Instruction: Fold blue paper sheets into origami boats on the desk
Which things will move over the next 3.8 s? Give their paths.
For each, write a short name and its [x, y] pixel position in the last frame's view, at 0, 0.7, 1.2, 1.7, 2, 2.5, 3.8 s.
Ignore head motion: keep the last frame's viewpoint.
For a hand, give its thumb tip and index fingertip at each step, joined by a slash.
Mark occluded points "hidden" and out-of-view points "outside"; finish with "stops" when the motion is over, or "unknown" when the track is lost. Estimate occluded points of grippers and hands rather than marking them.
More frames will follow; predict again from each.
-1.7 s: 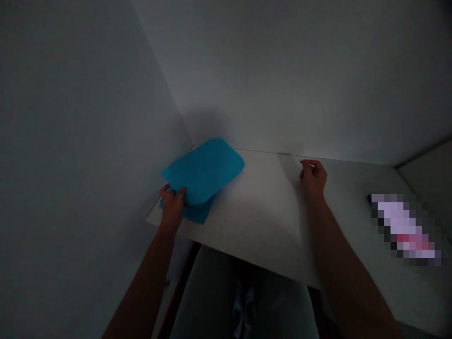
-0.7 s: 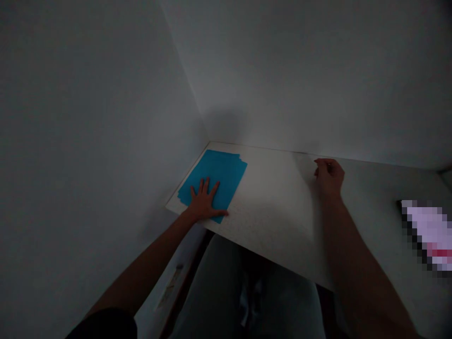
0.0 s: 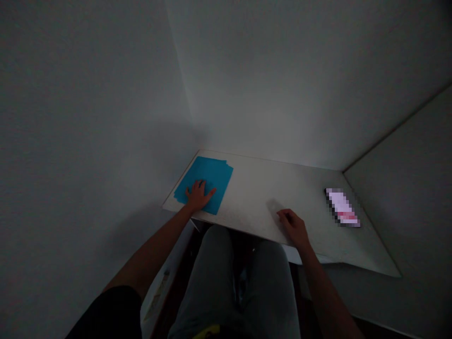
blue paper sheet: [206, 186] [212, 185] [254, 194] [257, 200] [257, 201] [260, 200] [261, 214]
left hand: [213, 189]/[205, 181] [202, 180]/[198, 172] [239, 190]/[234, 176] [257, 188]/[256, 179] [256, 188]/[255, 177] [260, 183]/[249, 171] [239, 244]/[248, 215]
right hand: [278, 212]/[278, 216] [279, 216]/[279, 220] [292, 213]/[290, 210] [260, 196]/[258, 187] [252, 182]/[254, 177] [265, 183]/[273, 177] [272, 263]/[274, 225]

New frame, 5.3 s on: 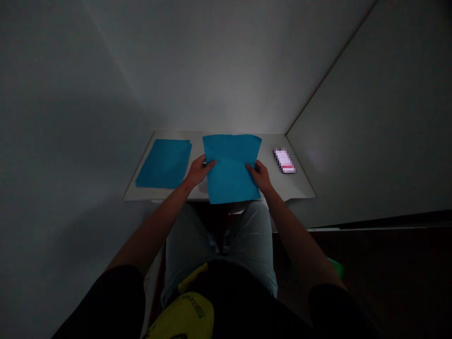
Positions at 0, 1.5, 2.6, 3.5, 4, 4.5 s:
blue paper sheet: [232, 169] [231, 185] [227, 185] [219, 182] [222, 182] [223, 183]
left hand: [216, 162]/[215, 158] [236, 190]/[230, 174] [229, 183]/[230, 173] [217, 179]/[210, 169] [217, 179]/[218, 171] [215, 182]/[221, 176]
right hand: [247, 165]/[247, 165] [245, 173]/[247, 167] [235, 193]/[233, 184] [226, 191]/[225, 179] [225, 192]/[227, 177] [223, 194]/[229, 176]

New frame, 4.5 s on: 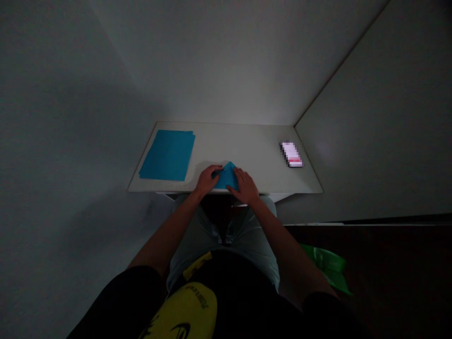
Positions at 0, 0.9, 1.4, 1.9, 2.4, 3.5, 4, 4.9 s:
blue paper sheet: [227, 176] [226, 180] [231, 178] [233, 182] [233, 182] [235, 182] [232, 181] [231, 177]
left hand: [218, 175]/[225, 169] [226, 186]/[227, 178] [231, 192]/[229, 178] [229, 194]/[229, 182] [224, 198]/[229, 182] [229, 184]/[234, 180] [227, 195]/[227, 178] [215, 175]/[212, 176]
right hand: [227, 186]/[232, 169] [224, 175]/[223, 166] [233, 191]/[233, 174] [242, 193]/[240, 181] [240, 198]/[240, 181] [246, 184]/[242, 175] [238, 197]/[239, 180] [246, 177]/[248, 176]

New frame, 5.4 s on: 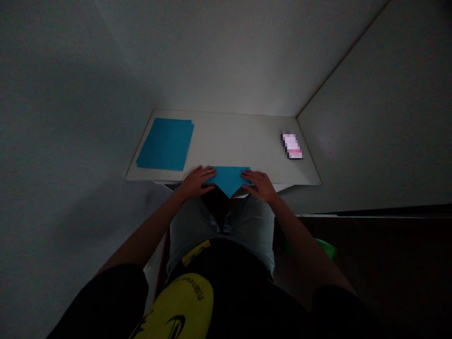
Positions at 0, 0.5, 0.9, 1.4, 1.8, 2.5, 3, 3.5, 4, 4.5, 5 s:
blue paper sheet: [230, 179] [230, 180] [230, 180] [229, 182] [231, 179] [227, 175] [231, 181] [228, 163] [227, 166] [227, 175] [234, 171]
left hand: [213, 186]/[217, 174] [216, 178]/[216, 173] [214, 178]/[210, 168] [215, 173]/[213, 172] [210, 173]/[215, 172] [212, 183]/[215, 178] [212, 181]/[213, 179] [212, 168]/[212, 166] [216, 177]/[216, 174] [225, 186]/[226, 171] [221, 178]/[228, 170]
right hand: [244, 186]/[239, 176] [245, 179]/[244, 177] [244, 178]/[245, 165] [241, 176]/[246, 161] [248, 171]/[244, 169] [218, 188]/[218, 171] [243, 184]/[242, 173] [245, 166]/[244, 166] [239, 184]/[239, 170] [239, 187]/[237, 178] [235, 176]/[248, 159]

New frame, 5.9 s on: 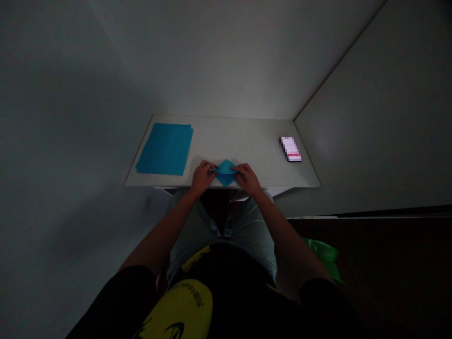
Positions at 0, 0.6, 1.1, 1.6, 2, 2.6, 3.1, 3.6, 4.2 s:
left hand: [214, 172]/[218, 167] [218, 171]/[218, 164] [221, 194]/[227, 177] [221, 171]/[223, 166] [218, 180]/[225, 174] [228, 188]/[230, 178] [221, 161]/[219, 161] stops
right hand: [236, 174]/[230, 168] [237, 172]/[235, 167] [237, 190]/[231, 176] [239, 172]/[235, 170] [239, 175]/[235, 172] [250, 180]/[250, 171] [233, 172]/[232, 166] stops

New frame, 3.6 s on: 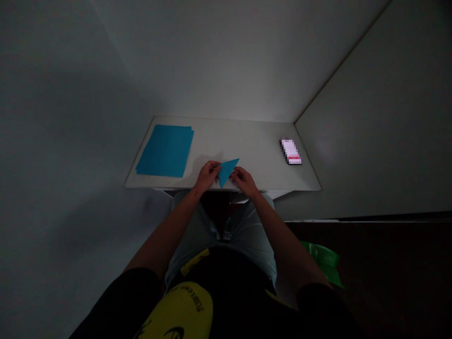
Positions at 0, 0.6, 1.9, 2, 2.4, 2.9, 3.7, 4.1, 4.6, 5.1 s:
left hand: [222, 165]/[219, 165] [223, 166]/[220, 165] [222, 175]/[225, 164] [222, 174]/[224, 164] [223, 174]/[226, 169] [227, 170]/[227, 173] [212, 158]/[208, 166] [224, 171]/[219, 170] [218, 161]/[217, 167] [204, 156]/[208, 161]
right hand: [231, 174]/[230, 170] [230, 175]/[230, 171] [230, 175]/[230, 164] [232, 174]/[231, 165] [238, 174]/[233, 169] [231, 172]/[232, 174] [245, 163]/[248, 168] [235, 170]/[241, 167] [243, 164]/[240, 174] [239, 168]/[237, 166]

